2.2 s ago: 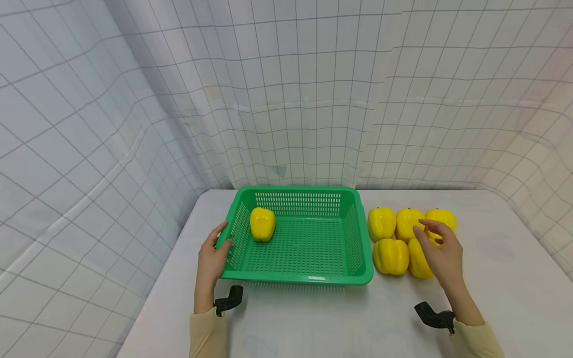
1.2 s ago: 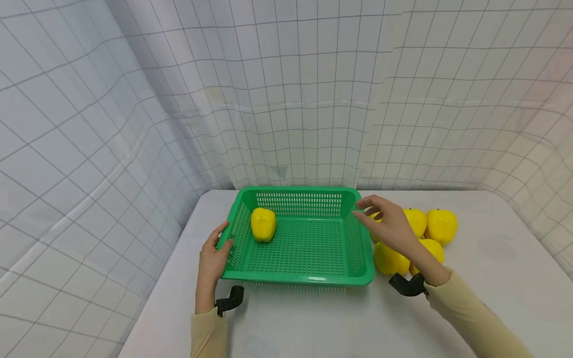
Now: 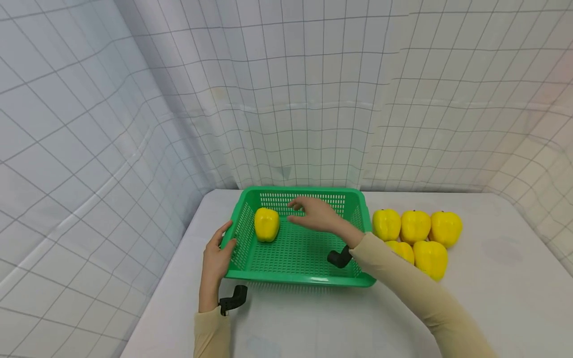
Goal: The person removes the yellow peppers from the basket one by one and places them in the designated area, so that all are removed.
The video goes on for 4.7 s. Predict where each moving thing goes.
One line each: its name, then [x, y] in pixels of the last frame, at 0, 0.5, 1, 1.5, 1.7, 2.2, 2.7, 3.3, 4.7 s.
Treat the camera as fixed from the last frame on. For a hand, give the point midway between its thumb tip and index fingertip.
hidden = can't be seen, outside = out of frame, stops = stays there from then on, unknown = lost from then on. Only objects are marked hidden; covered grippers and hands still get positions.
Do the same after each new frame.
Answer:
yellow bell pepper: [267, 225] [267, 225] [267, 225] [265, 224] [264, 225] [262, 226] [268, 230] [280, 235] [293, 227]
right hand: [279, 214] [265, 213] [260, 216] [255, 217] [252, 218] [249, 221] [255, 225] [266, 231] [279, 225]

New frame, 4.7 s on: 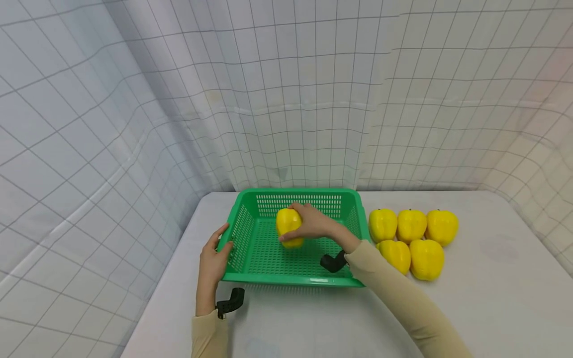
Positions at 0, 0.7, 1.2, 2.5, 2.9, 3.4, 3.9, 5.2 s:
yellow bell pepper: [289, 228] [300, 219] [320, 215] [410, 225] [435, 234] [466, 246] [467, 255] [461, 261]
right hand: [275, 226] [288, 217] [308, 212] [403, 222] [429, 231] [458, 241] [461, 250] [457, 255]

